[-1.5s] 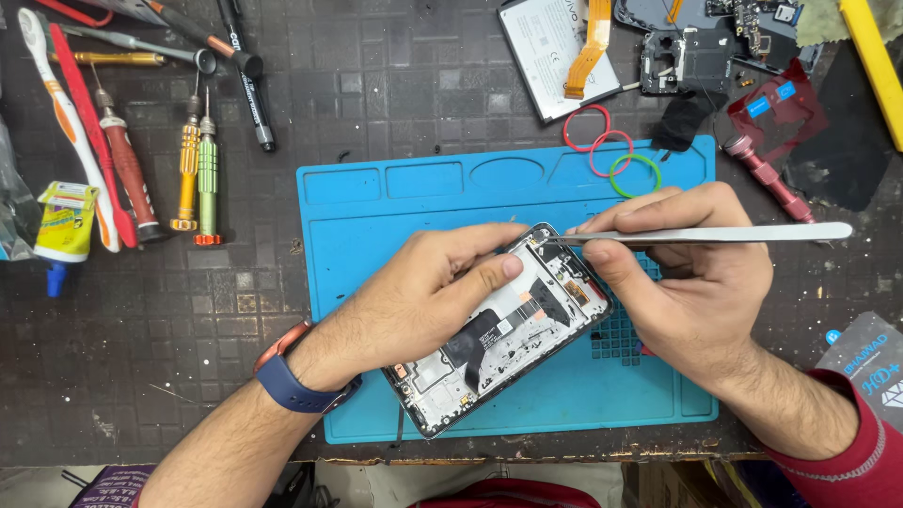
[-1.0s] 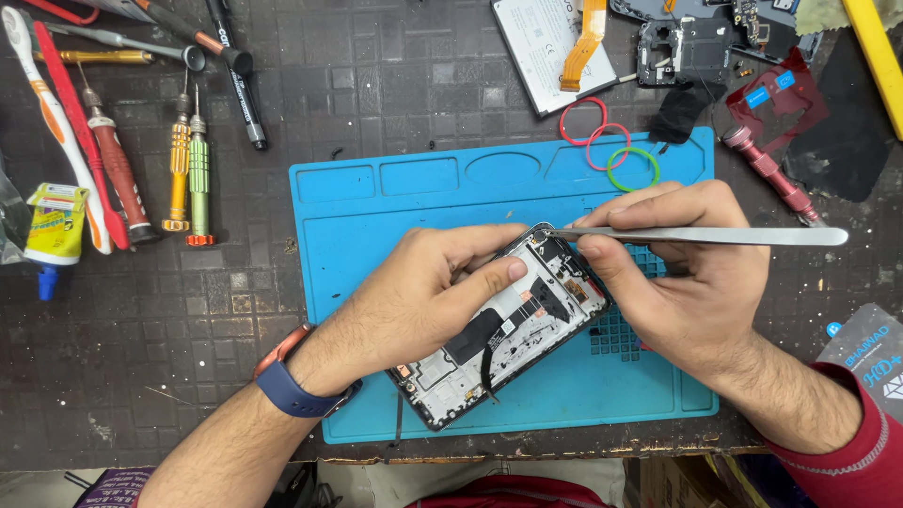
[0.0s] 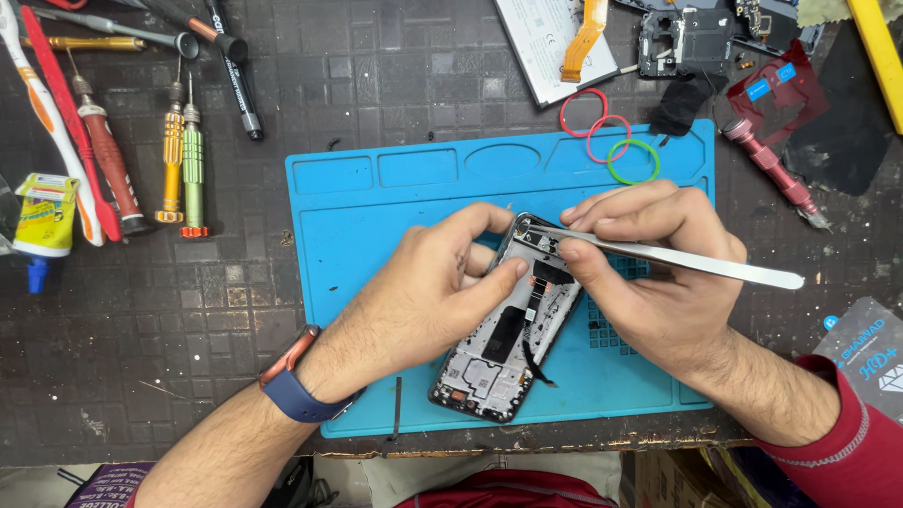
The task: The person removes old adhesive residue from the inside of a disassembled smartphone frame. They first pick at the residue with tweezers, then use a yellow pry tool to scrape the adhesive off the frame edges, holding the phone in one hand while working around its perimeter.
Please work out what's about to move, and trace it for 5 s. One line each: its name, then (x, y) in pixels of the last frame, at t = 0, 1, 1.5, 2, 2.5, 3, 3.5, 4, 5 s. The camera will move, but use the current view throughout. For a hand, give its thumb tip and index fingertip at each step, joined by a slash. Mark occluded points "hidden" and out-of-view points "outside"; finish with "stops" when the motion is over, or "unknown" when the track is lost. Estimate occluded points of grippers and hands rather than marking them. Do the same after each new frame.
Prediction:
disassembled smartphone frame: (509, 319) (521, 326) (523, 331) (523, 334) (532, 317) (538, 320) (541, 322) (536, 319) (528, 322)
silver metal tweezers: (666, 257) (658, 263) (650, 292) (667, 278) (672, 275) (629, 312) (629, 320) (602, 329) (617, 326)
left hand: (521, 268)/(522, 241) (525, 265)/(534, 229) (526, 256)/(544, 218) (530, 264)/(548, 223) (535, 268)/(542, 222) (531, 265)/(540, 216) (533, 268)/(538, 218) (529, 265)/(530, 215) (529, 262)/(540, 219)
right hand: (568, 242)/(616, 230) (562, 241)/(608, 242) (554, 253)/(611, 262) (566, 240)/(625, 242) (568, 244)/(630, 237) (535, 265)/(586, 262) (539, 265)/(589, 270) (524, 277)/(573, 279) (541, 271)/(587, 278)

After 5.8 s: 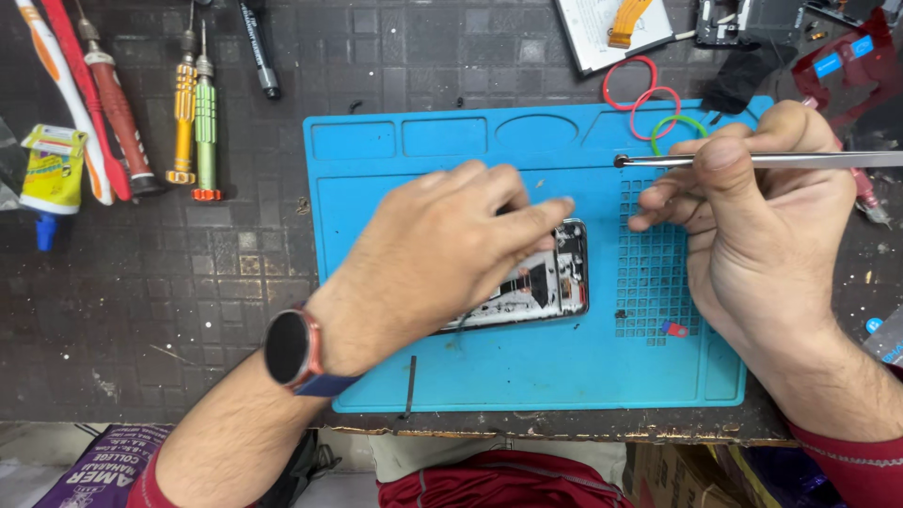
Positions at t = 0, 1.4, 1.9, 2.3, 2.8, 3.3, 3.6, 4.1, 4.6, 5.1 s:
silver metal tweezers: (766, 161) (694, 207) (699, 202) (697, 207) (700, 215) (705, 205) (705, 202) (711, 219) (696, 236) (686, 240)
tiny round metal phone component: (621, 161) (550, 227) (552, 218) (549, 212) (546, 200) (548, 196) (550, 196) (553, 202) (544, 212) (540, 218)
left hand: (550, 248)/(565, 215) (537, 236)/(515, 237) (540, 232)/(525, 222) (541, 225)/(534, 218) (537, 215)/(534, 199) (536, 212)/(535, 195) (536, 212)/(539, 196) (543, 216)/(541, 205) (535, 227)/(529, 215) (529, 227)/(506, 229)
right hand: (719, 139)/(746, 167) (601, 213)/(645, 219) (617, 198)/(657, 206) (615, 207)/(649, 196) (624, 212)/(661, 194) (641, 202)/(671, 178) (640, 199)/(667, 178) (636, 215)/(678, 202) (626, 231)/(667, 220) (616, 230)/(655, 227)

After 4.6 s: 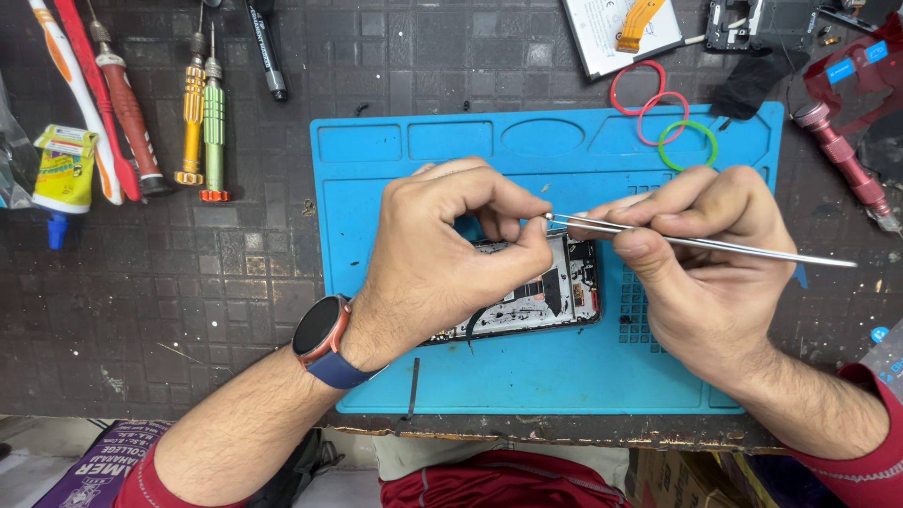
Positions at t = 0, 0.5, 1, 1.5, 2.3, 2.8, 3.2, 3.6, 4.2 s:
silver metal tweezers: (703, 243) (692, 246) (710, 230) (695, 239) (699, 219) (700, 212) (772, 199) (659, 257) (661, 262)
tiny round metal phone component: (549, 216) (545, 221) (561, 203) (549, 213) (555, 209) (555, 207) (566, 207) (574, 216) (575, 236)
left hand: (540, 231)/(535, 219) (534, 231)/(511, 233) (546, 226)/(541, 206) (541, 231)/(532, 218) (539, 220)/(523, 210) (548, 228)/(545, 215) (558, 224)/(546, 218) (569, 234)/(550, 221) (566, 251)/(551, 233)
right hand: (631, 236)/(674, 225) (621, 235)/(662, 233) (643, 218)/(686, 210) (629, 232)/(668, 232) (641, 212)/(671, 217) (642, 202)/(672, 206) (686, 202)/(696, 190) (586, 229)/(604, 209) (585, 245)/(600, 223)

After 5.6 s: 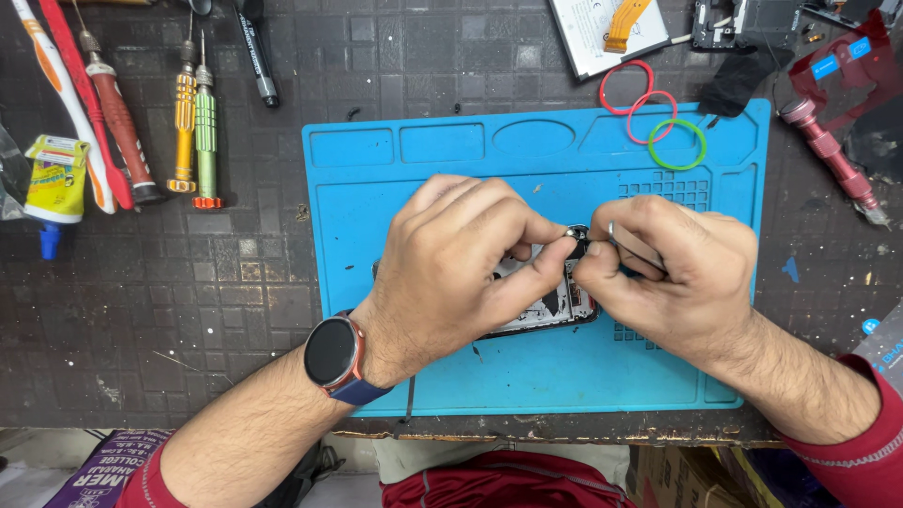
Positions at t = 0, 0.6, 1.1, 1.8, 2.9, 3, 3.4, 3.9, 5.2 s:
disassembled smartphone frame: (494, 285) (494, 285) (494, 285) (487, 281) (496, 247) (498, 247) (497, 246) (497, 246) (514, 238)
silver metal tweezers: (652, 262) (667, 255) (637, 254) hidden (834, 38) (826, 44) (827, 39) (822, 36) (799, 105)
left hand: (566, 252)/(541, 246) (562, 244)/(545, 234) (559, 252)/(549, 239) (547, 344)/(577, 236) (523, 301)/(557, 188) (525, 301)/(559, 189) (528, 320)/(562, 167) (319, 183)/(441, 83) (524, 292)/(548, 189)
right hand: (600, 240)/(606, 226) (627, 238)/(637, 266) (577, 246)/(597, 229) (888, 26)/(901, 41) (816, 45)/(833, 44) (809, 54)/(827, 59) (806, 57)/(814, 72) (802, 58)/(808, 76) (733, 128)/(757, 116)

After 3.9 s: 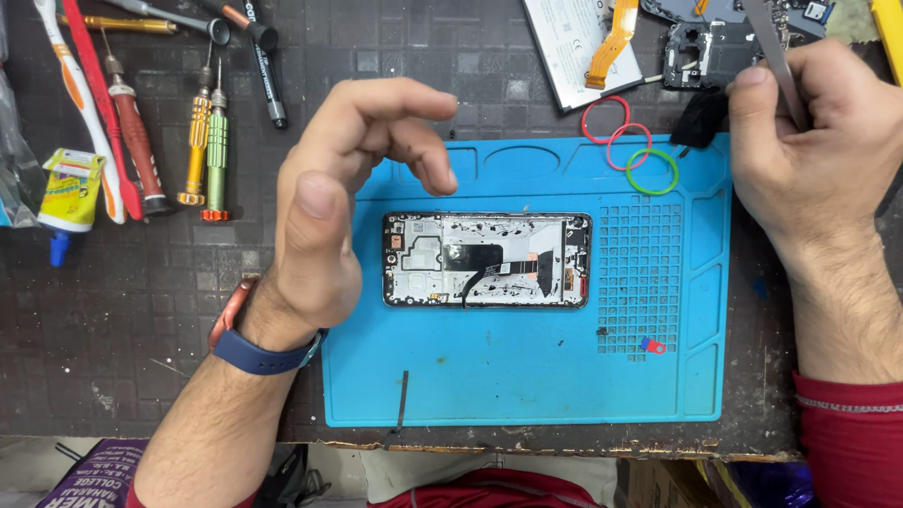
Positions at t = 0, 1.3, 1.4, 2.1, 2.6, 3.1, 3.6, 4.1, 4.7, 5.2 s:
disassembled smartphone frame: (487, 260) (503, 254) (509, 253) (537, 236) (550, 225) (544, 227) (546, 230) stops
silver metal tweezers: (783, 78) (763, 138) (715, 191) (648, 276) (649, 273) (618, 304) (609, 318) (628, 305) (622, 332) (613, 311)
left hand: (326, 193)/(436, 110) (512, 307)/(535, 209) (521, 307)/(542, 208) (523, 284)/(526, 237) (525, 254)/(507, 237) (542, 275)/(536, 255) (544, 278)/(537, 255) (543, 280)/(534, 253) (551, 286)/(537, 251) (538, 270)/(527, 235)
right hand: (766, 97)/(773, 113) (705, 157)/(726, 147) (662, 195)/(682, 174) (614, 263)/(628, 237) (605, 249)/(634, 225) (572, 264)/(578, 242) (573, 275)/(571, 252) (572, 271)/(589, 247) (586, 285)/(574, 287) (599, 277)/(565, 254)

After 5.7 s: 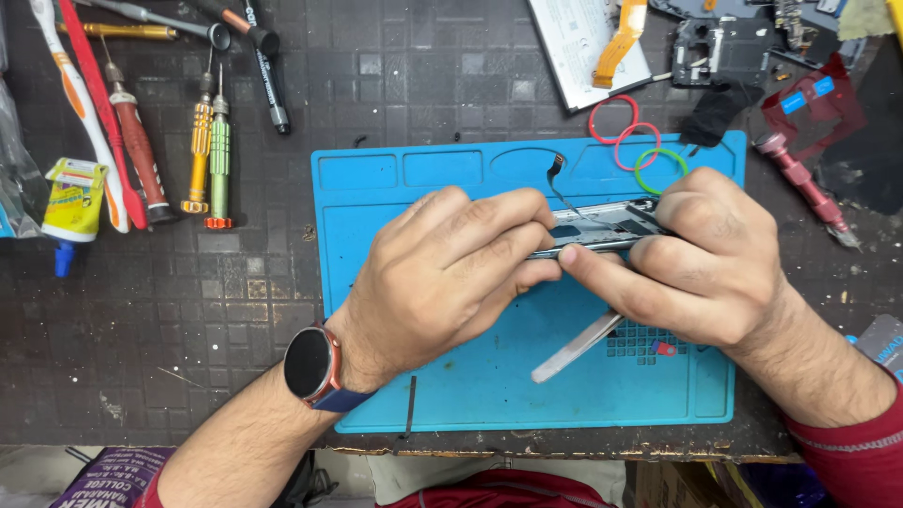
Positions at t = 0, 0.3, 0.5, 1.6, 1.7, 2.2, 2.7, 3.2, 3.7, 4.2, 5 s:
disassembled smartphone frame: (556, 234) (562, 240) (564, 238) (558, 198) (559, 199) (562, 198) (558, 196) (558, 206) (556, 207) stops
silver metal tweezers: (614, 319) (615, 302) (633, 316) (604, 264) (604, 266) (596, 266) (611, 253) (626, 277) (627, 285) (644, 271) (630, 285)
left hand: (548, 273)/(539, 228) (561, 284)/(545, 251) (549, 308)/(537, 255) (509, 210)/(502, 152) (507, 210)/(503, 153) (511, 209)/(505, 154) (504, 200)/(491, 143) (500, 200)/(486, 143) (497, 194)/(484, 145) (495, 196)/(485, 159) (494, 198)/(484, 158)
right hand: (587, 253)/(575, 254) (599, 253)/(585, 231) (605, 269)/(594, 246) (581, 262)/(582, 242) (580, 260)/(585, 240) (582, 258)/(586, 235) (587, 260)/(588, 229) (574, 251)/(580, 231) (572, 249)/(579, 234) (573, 251)/(588, 231) (572, 258)/(578, 237)

